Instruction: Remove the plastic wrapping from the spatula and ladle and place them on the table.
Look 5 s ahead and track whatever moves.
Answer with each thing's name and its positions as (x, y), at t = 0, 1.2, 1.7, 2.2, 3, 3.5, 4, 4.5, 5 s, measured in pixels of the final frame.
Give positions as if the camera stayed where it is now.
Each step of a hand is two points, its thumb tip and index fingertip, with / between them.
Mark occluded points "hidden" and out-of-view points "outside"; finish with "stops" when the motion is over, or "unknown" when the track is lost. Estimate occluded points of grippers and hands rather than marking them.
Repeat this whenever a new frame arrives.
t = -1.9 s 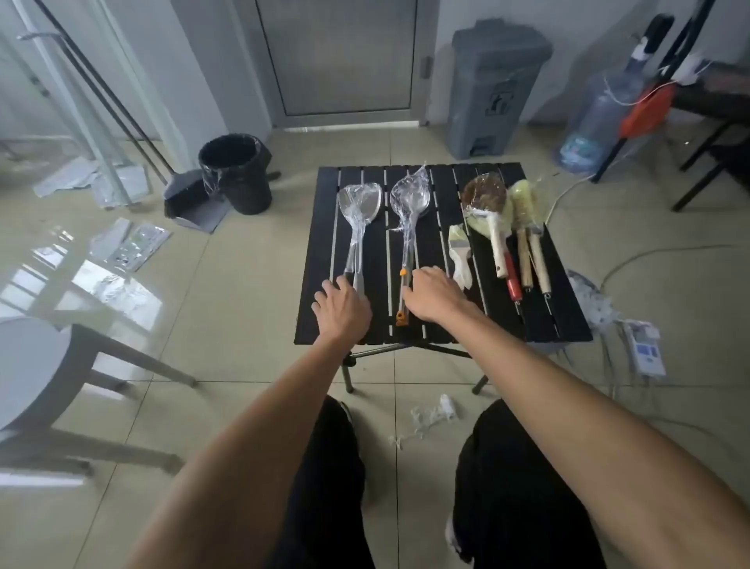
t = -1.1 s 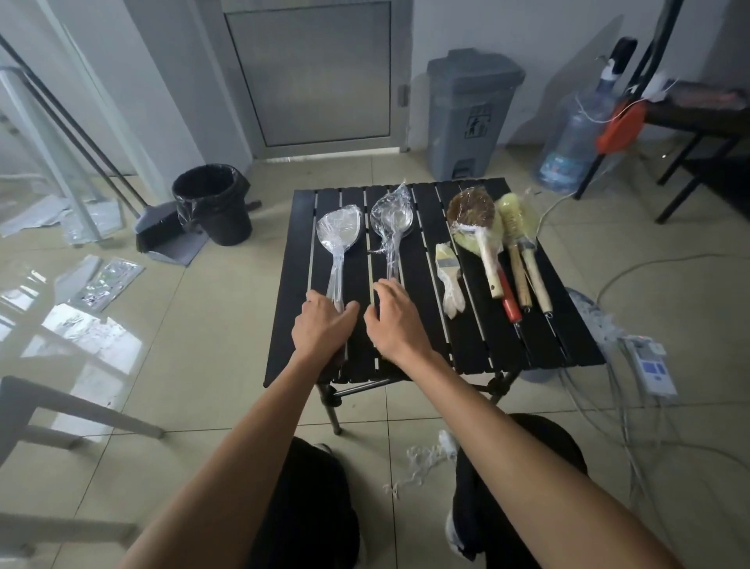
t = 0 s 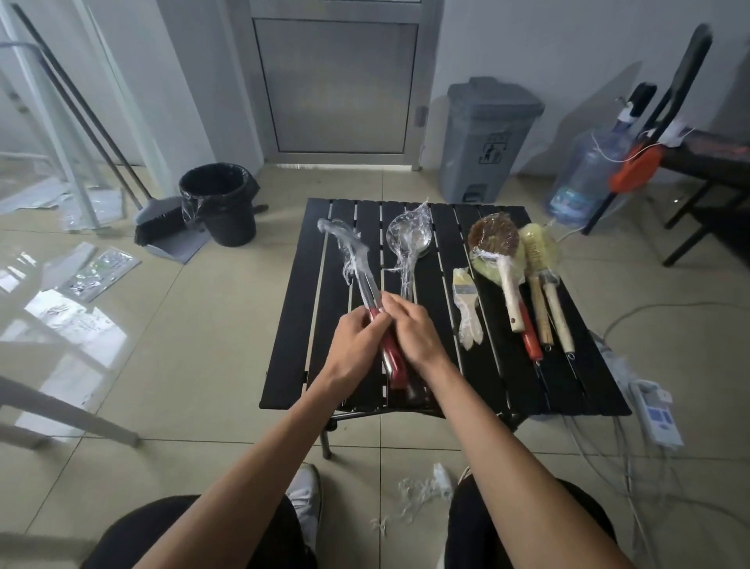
steel spatula and ladle with red and black handles: (370, 299) (394, 348) (405, 343) (411, 344) (393, 350) (391, 345) (384, 354) (371, 351) (377, 351)
clear plastic spatula wrap: (347, 244) (368, 260) (383, 249) (386, 254) (421, 256) (427, 255) (427, 263) (429, 259) (434, 257)
left hand: (387, 313)/(384, 333) (368, 288)/(372, 301) (362, 274)/(369, 290) (354, 275)/(366, 278) (408, 307)/(424, 303) (410, 303)/(416, 309) (404, 317)/(410, 319) (388, 308)/(395, 314) (411, 322)/(398, 313)
right hand: (386, 294)/(375, 295) (370, 313)/(368, 319) (387, 302)/(389, 323) (384, 301)/(386, 313) (437, 274)/(432, 298) (454, 260)/(452, 275) (431, 266)/(446, 286) (467, 261)/(462, 274) (459, 249)/(453, 271)

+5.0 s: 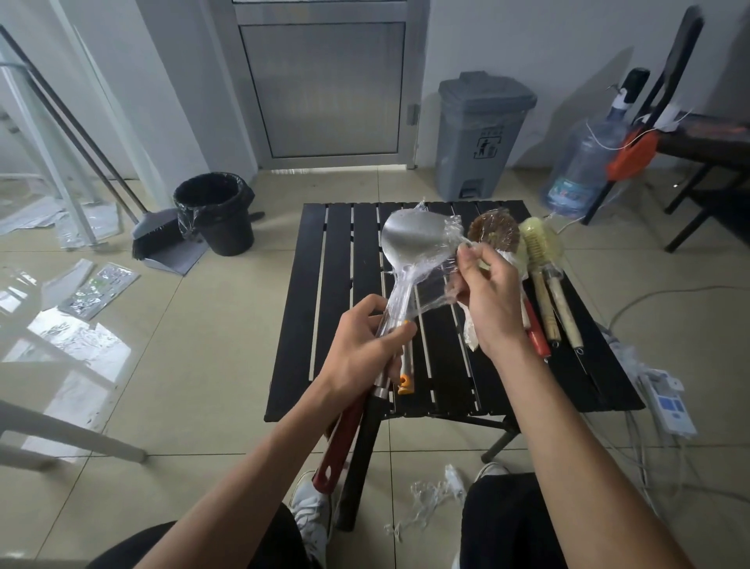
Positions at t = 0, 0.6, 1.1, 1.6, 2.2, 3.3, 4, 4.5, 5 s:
clear plastic spatula wrap: (434, 258) (436, 271) (438, 265) (422, 240) (433, 248) (425, 233) (432, 247) (430, 241) (502, 242)
left hand: (414, 326)/(400, 318) (405, 351)/(407, 331) (403, 331)/(402, 320) (390, 306)/(404, 313) (399, 313)/(415, 322) (391, 302)/(411, 314) (407, 308)/(409, 337) (407, 305)/(422, 333) (418, 332)/(419, 370)
right hand: (460, 249)/(454, 272) (455, 247)/(474, 263) (503, 231)/(480, 251) (415, 281)/(418, 285) (459, 245)/(477, 241) (432, 252)/(421, 264) (432, 285)/(440, 277) (437, 264)/(444, 257) (537, 226)/(536, 233)

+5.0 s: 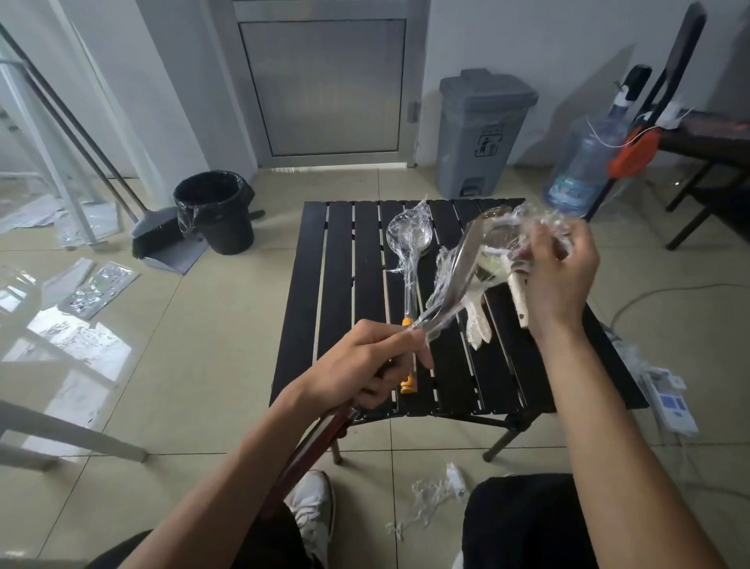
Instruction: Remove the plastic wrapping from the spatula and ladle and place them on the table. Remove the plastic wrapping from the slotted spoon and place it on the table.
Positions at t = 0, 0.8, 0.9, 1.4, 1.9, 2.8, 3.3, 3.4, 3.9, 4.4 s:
steel spatula and ladle with red and black handles: (387, 366) (366, 363) (365, 362) (357, 357) (351, 337) (350, 318) (354, 319) (353, 319) (344, 327) (337, 332)
clear plastic spatula wrap: (506, 241) (476, 292) (443, 305) (451, 292) (384, 346) (366, 335) (368, 328) (362, 331) hidden hidden
left hand: (421, 331)/(423, 369) (384, 286)/(407, 301) (389, 286)/(394, 301) (361, 278)/(366, 288) (343, 281)/(350, 278) (366, 305)/(359, 321) (343, 323)/(344, 328) (351, 314)/(344, 326) (356, 320)/(338, 319) (354, 323)/(330, 328)
right hand: (542, 224)/(540, 231) (464, 267)/(456, 262) (424, 281)/(405, 300) (429, 279)/(443, 300) (357, 333)/(377, 359) (331, 347)/(338, 365) (349, 328)/(364, 364) (347, 329)/(359, 365) (335, 350)/(357, 362) (328, 348)/(350, 353)

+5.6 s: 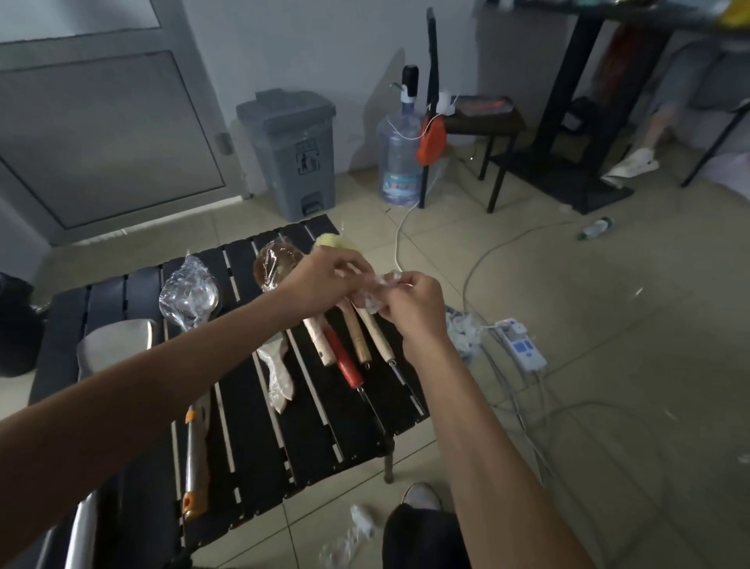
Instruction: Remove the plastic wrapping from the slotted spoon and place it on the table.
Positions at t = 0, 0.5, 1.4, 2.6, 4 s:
clear plastic spatula wrap: (380, 291) (443, 316) (448, 313) hidden (455, 316)
left hand: (372, 279)/(371, 280) (424, 299)/(432, 301) (420, 292)/(431, 297) (472, 342)/(475, 342) (444, 313)/(448, 317)
right hand: (373, 280)/(378, 281) (440, 324)/(461, 321) (463, 316)/(468, 321) (464, 435)/(467, 437) (447, 318)/(450, 313)

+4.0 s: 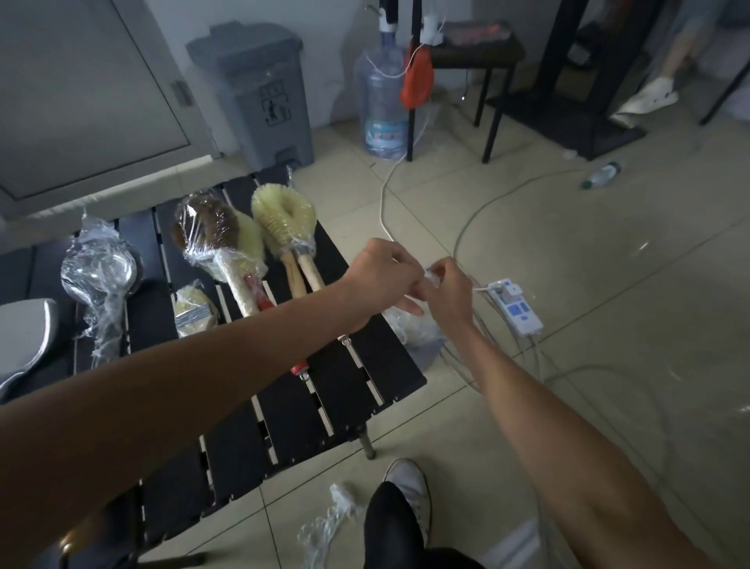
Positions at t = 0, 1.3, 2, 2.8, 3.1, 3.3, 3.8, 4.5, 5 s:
steel slotted spoon bundle with orange handles: (105, 350) (105, 350) (106, 363) (79, 372) (45, 417) (59, 426) (31, 467) outside (17, 466)
clear plastic spoon wrap: (98, 270) (98, 270) (90, 270) (65, 251) (20, 258) (64, 269) (85, 290) (97, 246) (79, 261)
left hand: (410, 277)/(415, 281) (84, 325)/(91, 330) (41, 414)/(48, 414) (45, 388)/(69, 412) (6, 386)/(47, 380) (3, 395)/(35, 393) outside/(28, 424) outside/(7, 397) outside/(26, 394)
right hand: (425, 282)/(429, 276) (219, 240)/(206, 240) (57, 425)/(131, 387) (13, 419)/(73, 435) outside/(28, 484) outside/(40, 390) outside/(30, 371) (71, 258)/(78, 286) outside/(17, 351)

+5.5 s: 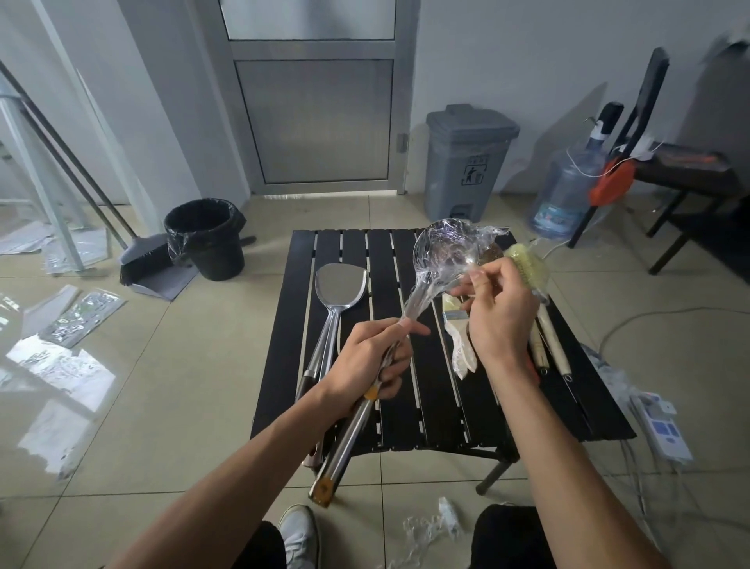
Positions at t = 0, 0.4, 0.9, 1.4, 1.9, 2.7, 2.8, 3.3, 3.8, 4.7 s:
steel slotted spoon bundle with orange handles: (390, 352) (387, 350) (391, 368) (389, 376) (389, 374) (389, 366) (392, 366) stops
clear plastic spoon wrap: (451, 253) (437, 249) (442, 271) (438, 275) (425, 275) (437, 275) (446, 277) (456, 282) (442, 276) (435, 281)
left hand: (409, 320)/(426, 334) (406, 315)/(421, 328) (411, 336)/(421, 347) (417, 340)/(412, 352) (419, 342)/(412, 331) (418, 342)/(413, 333) (421, 349)/(419, 338) (426, 348)/(419, 346) (420, 338)/(414, 342) (424, 335)/(410, 352)
right hand: (477, 269)/(472, 276) (458, 281)/(455, 291) (433, 290)/(443, 299) (443, 290)/(452, 293) (426, 287)/(425, 304) (468, 271)/(467, 283) (475, 262)/(489, 258) (523, 262)/(522, 269) (510, 242)/(466, 278) (455, 272)/(449, 276)

